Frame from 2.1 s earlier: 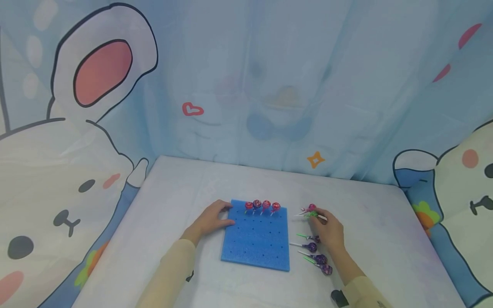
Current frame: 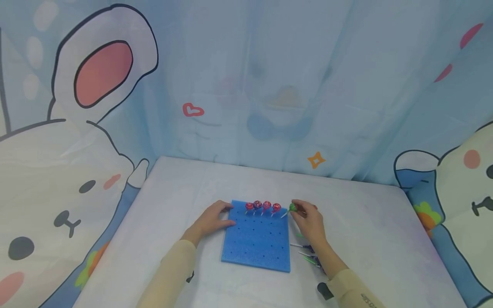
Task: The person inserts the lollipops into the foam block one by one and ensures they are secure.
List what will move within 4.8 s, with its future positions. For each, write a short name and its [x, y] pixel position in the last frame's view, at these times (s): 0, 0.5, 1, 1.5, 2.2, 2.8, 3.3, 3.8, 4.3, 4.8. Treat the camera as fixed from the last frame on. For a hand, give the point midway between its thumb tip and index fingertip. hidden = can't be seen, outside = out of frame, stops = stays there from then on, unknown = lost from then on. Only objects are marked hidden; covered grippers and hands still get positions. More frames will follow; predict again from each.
right hand: [305, 204] [299, 204] [296, 206] [297, 206] [309, 209] [328, 219] [333, 229] [330, 233] stops

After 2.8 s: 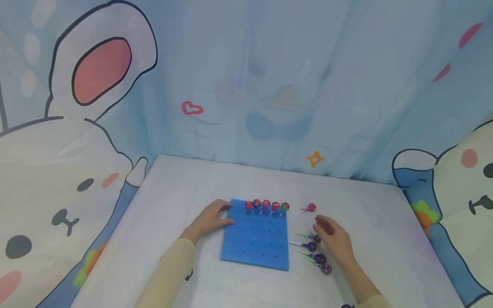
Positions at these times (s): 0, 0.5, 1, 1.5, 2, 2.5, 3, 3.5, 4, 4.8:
purple lollipop with green stick: [315, 238] [315, 238] [316, 238] [315, 236] [315, 236] [316, 229] [308, 224] [285, 222] [266, 215] [253, 213]
right hand: [327, 217] [332, 227] [329, 232] [328, 233] [328, 232] [329, 225] [320, 221] [299, 218] [279, 212] [266, 211]

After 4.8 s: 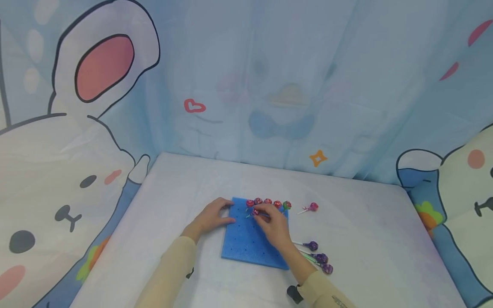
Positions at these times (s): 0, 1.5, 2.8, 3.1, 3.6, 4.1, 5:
right hand: [268, 210] [266, 210] [328, 224] [335, 228] [332, 239] [326, 241] [325, 235]

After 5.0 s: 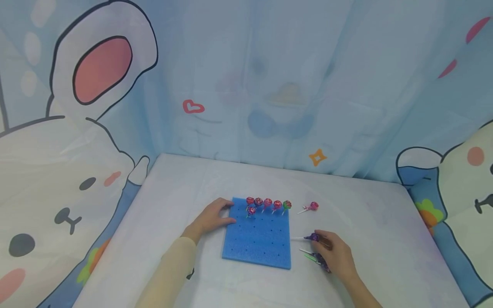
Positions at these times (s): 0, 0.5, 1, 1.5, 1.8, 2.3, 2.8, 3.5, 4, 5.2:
purple lollipop with white stick: [313, 237] [308, 230] [295, 220] [277, 214] [274, 213] [271, 212] [266, 212] stops
right hand: [325, 234] [321, 226] [308, 218] [293, 211] [287, 209] [283, 210] [279, 210] [278, 210] [288, 212] [332, 240]

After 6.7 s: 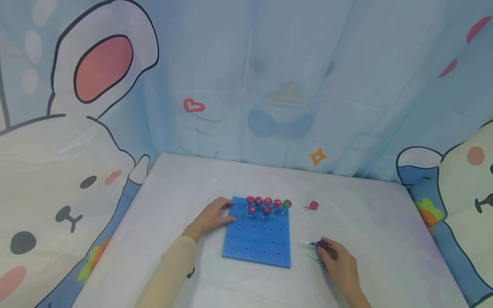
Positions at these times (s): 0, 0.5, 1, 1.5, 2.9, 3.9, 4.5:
purple lollipop with white stick: [320, 244] [316, 240] [309, 228] [300, 220] [280, 211] stops
right hand: [333, 240] [329, 234] [322, 223] [313, 216] [293, 208] [290, 209] [308, 214]

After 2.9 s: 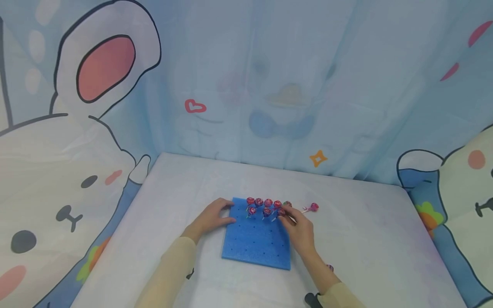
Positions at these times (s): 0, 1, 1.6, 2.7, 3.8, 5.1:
purple lollipop with green stick: [330, 268] [330, 268] [330, 268] [330, 268] [329, 268] [315, 246]
right hand: [293, 210] [291, 210] [308, 215] [340, 253] [338, 265] [323, 241]

